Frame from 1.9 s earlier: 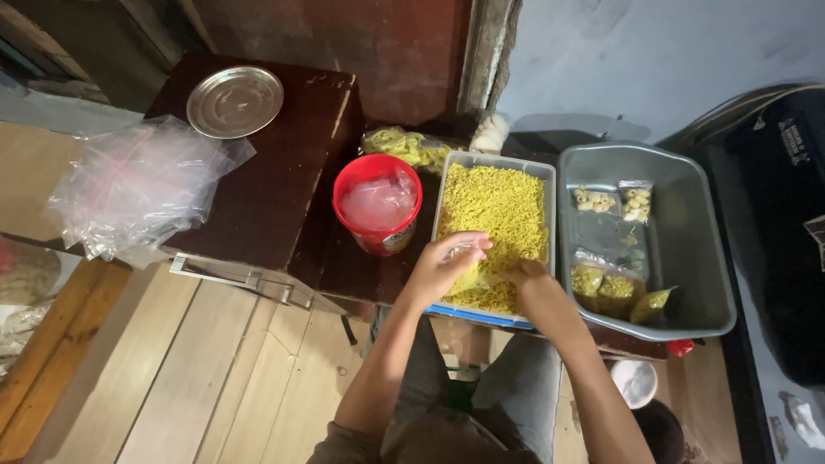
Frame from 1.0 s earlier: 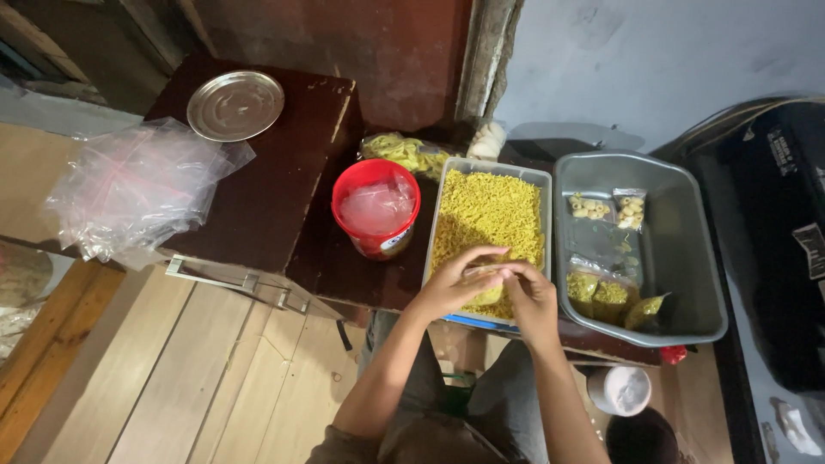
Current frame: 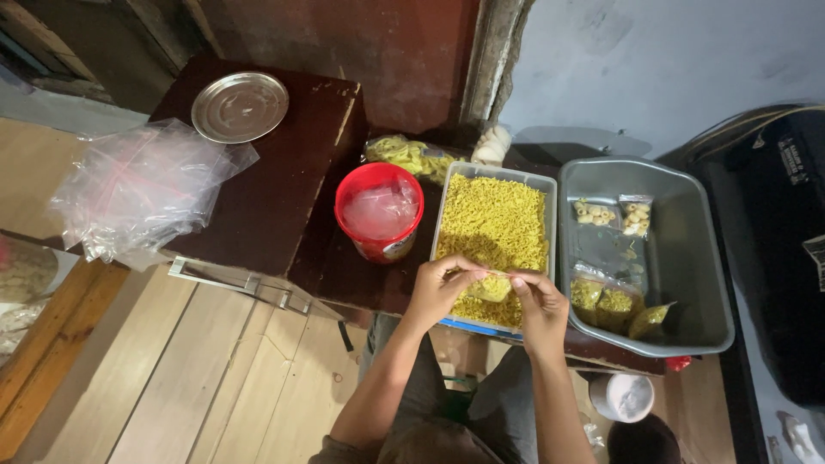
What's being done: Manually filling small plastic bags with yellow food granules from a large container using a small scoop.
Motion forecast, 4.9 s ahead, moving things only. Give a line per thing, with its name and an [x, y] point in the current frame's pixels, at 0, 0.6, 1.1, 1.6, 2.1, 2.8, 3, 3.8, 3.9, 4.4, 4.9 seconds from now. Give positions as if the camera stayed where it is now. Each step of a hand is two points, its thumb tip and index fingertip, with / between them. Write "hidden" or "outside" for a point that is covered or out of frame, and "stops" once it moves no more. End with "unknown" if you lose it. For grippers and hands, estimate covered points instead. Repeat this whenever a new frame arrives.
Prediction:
small clear zip bag: [491, 284] [490, 285] [493, 289] [494, 293] [496, 293] [497, 297] [511, 290] [614, 309] stops
left hand: [482, 273]/[484, 269] [487, 273]/[490, 271] [492, 278]/[492, 276] [494, 283]/[496, 279] [488, 277]/[491, 277] [495, 286]/[492, 288] [502, 300]/[500, 259] [482, 288]/[480, 254] [466, 262]/[464, 244] [373, 211]/[375, 187] [369, 196]/[378, 189]
right hand: [517, 278]/[510, 275] [506, 283]/[503, 280] [497, 287]/[498, 281] [500, 288]/[500, 286] [511, 283]/[504, 278] [508, 291]/[501, 280] [527, 286]/[522, 288] [553, 295]/[550, 271] [512, 293]/[501, 276] [498, 301]/[491, 297] [498, 300]/[492, 297]

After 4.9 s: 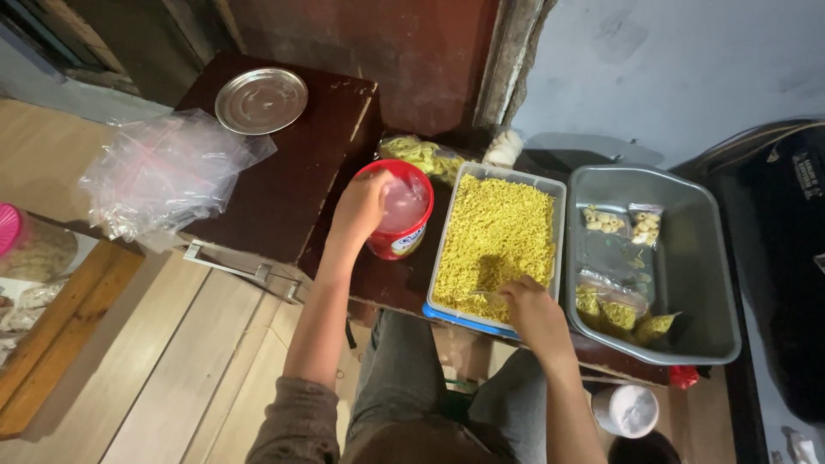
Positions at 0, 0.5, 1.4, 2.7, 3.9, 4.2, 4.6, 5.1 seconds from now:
small clear zip bag: [391, 196] [454, 232] [435, 255] [449, 251] [492, 272] [491, 271] [439, 255] [424, 257]
small clear plastic scoop: [487, 295] [493, 292] [489, 288] [529, 259] [525, 269] [516, 263] [521, 286] [502, 289]
left hand: [386, 192]/[395, 186] [456, 229]/[449, 221] [437, 251]/[426, 211] [469, 244]/[449, 215] [503, 288]/[493, 267] [511, 293]/[508, 265] [442, 240]/[440, 222] [427, 243]/[426, 226]
right hand: [508, 300]/[501, 297] [504, 292]/[497, 286] [519, 290]/[503, 284] [565, 266]/[563, 263] [565, 270]/[554, 258] [553, 272]/[532, 265] [552, 291]/[536, 279] [526, 290]/[507, 276]

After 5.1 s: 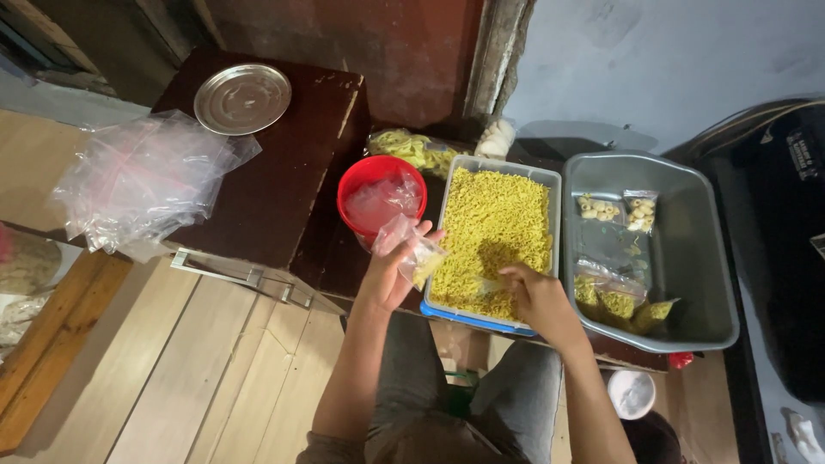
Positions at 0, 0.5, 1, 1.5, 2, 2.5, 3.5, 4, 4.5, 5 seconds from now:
small clear zip bag: [412, 253] [458, 260] [469, 261] [426, 249] [420, 246] [457, 258] [418, 253] [425, 251] [489, 269] [454, 258]
small clear plastic scoop: [492, 284] [513, 264] [512, 248] [492, 280] [492, 287] [521, 264] [490, 286] [505, 275] [507, 263] [515, 254]
left hand: [415, 239]/[414, 221] [474, 261]/[467, 255] [495, 274]/[484, 249] [452, 271]/[441, 219] [447, 263]/[437, 222] [477, 267]/[471, 248] [442, 252]/[428, 222] [454, 253]/[440, 241] [502, 273]/[496, 262] [481, 251]/[473, 239]
right hand: [518, 283]/[498, 269] [562, 275]/[547, 255] [563, 273]/[544, 270] [519, 287]/[511, 285] [523, 289]/[514, 284] [575, 270]/[567, 267] [511, 285]/[503, 277] [534, 274]/[527, 264] [548, 272]/[532, 265] [555, 268]/[543, 260]

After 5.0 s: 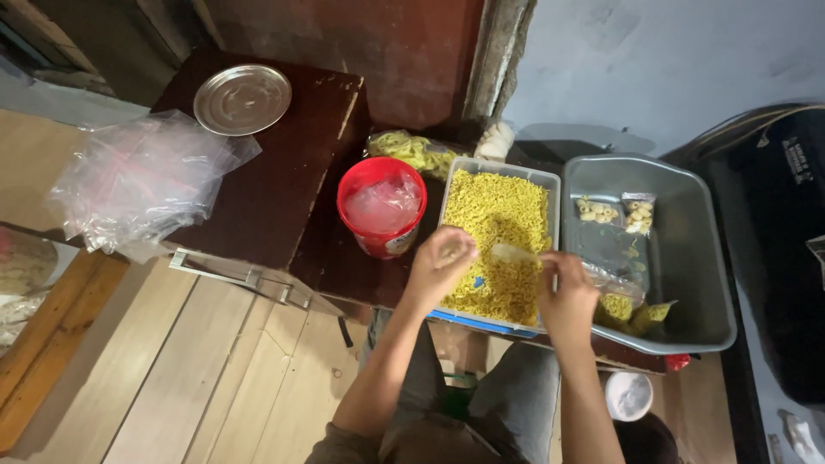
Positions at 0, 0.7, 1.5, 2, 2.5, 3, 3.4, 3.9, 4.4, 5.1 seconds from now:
small clear zip bag: [452, 258] [412, 248] [489, 269] [456, 271] [421, 260] [446, 267] [490, 271] [485, 276] [469, 270] [444, 256]
small clear plastic scoop: [513, 254] [488, 284] [513, 263] [512, 270] [486, 288] [515, 269] [514, 265] [496, 274] [499, 260] [501, 298]
left hand: [479, 251]/[471, 239] [430, 245]/[423, 216] [509, 287]/[498, 261] [477, 259]/[478, 248] [419, 254]/[426, 232] [473, 281]/[467, 253] [511, 290]/[495, 263] [505, 293]/[496, 270] [486, 287]/[482, 256] [471, 261]/[467, 241]
right hand: [553, 268]/[541, 260] [519, 281]/[513, 265] [556, 265]/[545, 256] [549, 273]/[532, 259] [515, 280]/[512, 257] [555, 265]/[564, 235] [565, 270]/[563, 243] [547, 277]/[516, 270] [561, 264]/[535, 258] [536, 293]/[528, 274]

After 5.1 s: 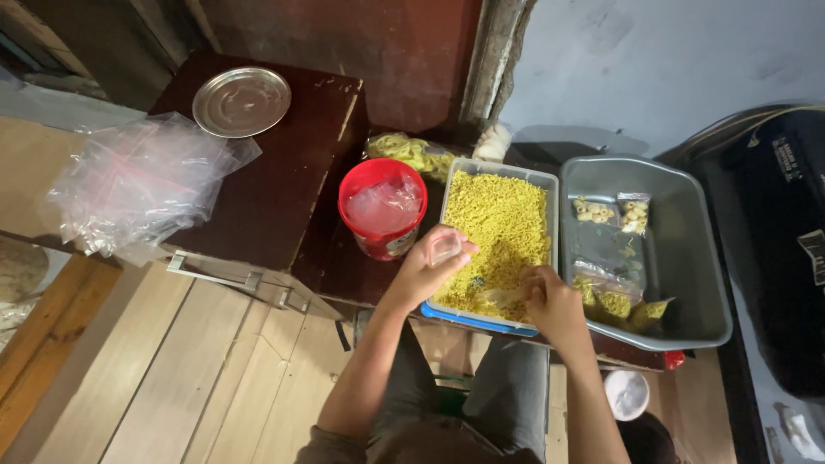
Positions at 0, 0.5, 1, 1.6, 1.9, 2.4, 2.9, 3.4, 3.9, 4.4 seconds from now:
small clear zip bag: [446, 255] [464, 269] [494, 266] [460, 245] [455, 252] [442, 266] [496, 275] [456, 263] [425, 258] [464, 269]
small clear plastic scoop: [501, 296] [510, 283] [517, 257] [506, 275] [492, 281] [491, 281] [514, 275] [517, 268] [495, 287] [510, 273]
left hand: [473, 260]/[469, 240] [471, 288]/[465, 266] [506, 279]/[496, 264] [481, 242]/[475, 216] [462, 235]/[462, 218] [471, 271]/[457, 256] [503, 288]/[496, 270] [472, 258]/[467, 237] [449, 253]/[443, 242] [466, 266]/[458, 252]
right hand: [537, 291]/[528, 273] [553, 275]/[545, 264] [558, 264]/[542, 259] [532, 286]/[519, 270] [521, 284]/[514, 267] [525, 289]/[514, 271] [551, 282]/[535, 272] [546, 277]/[540, 271] [523, 288]/[518, 280] [549, 279]/[542, 269]

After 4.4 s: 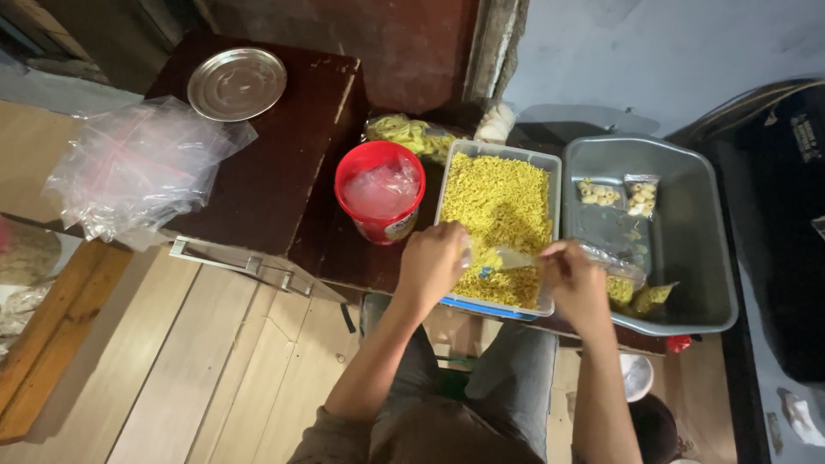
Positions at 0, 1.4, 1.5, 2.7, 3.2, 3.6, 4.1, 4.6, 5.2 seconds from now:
small clear zip bag: [464, 255] [431, 252] [428, 255] [481, 255] [467, 254] [435, 258] [429, 259] [488, 259] [451, 255]
small clear plastic scoop: [511, 259] [501, 277] [503, 274] [507, 255] [518, 247] [492, 282] [492, 276] [515, 258] [532, 248]
left hand: [466, 252]/[458, 239] [457, 262]/[451, 227] [450, 260]/[446, 229] [479, 252]/[477, 244] [490, 260]/[487, 238] [451, 248]/[446, 223] [456, 266]/[445, 247] [482, 257]/[480, 249] [475, 260]/[473, 237]
right hand: [550, 266]/[543, 256] [534, 285]/[518, 266] [543, 281]/[526, 261] [561, 263]/[559, 244] [567, 271]/[550, 260] [522, 280]/[511, 265] [528, 276]/[518, 261] [572, 267]/[568, 240] [579, 275]/[563, 260]

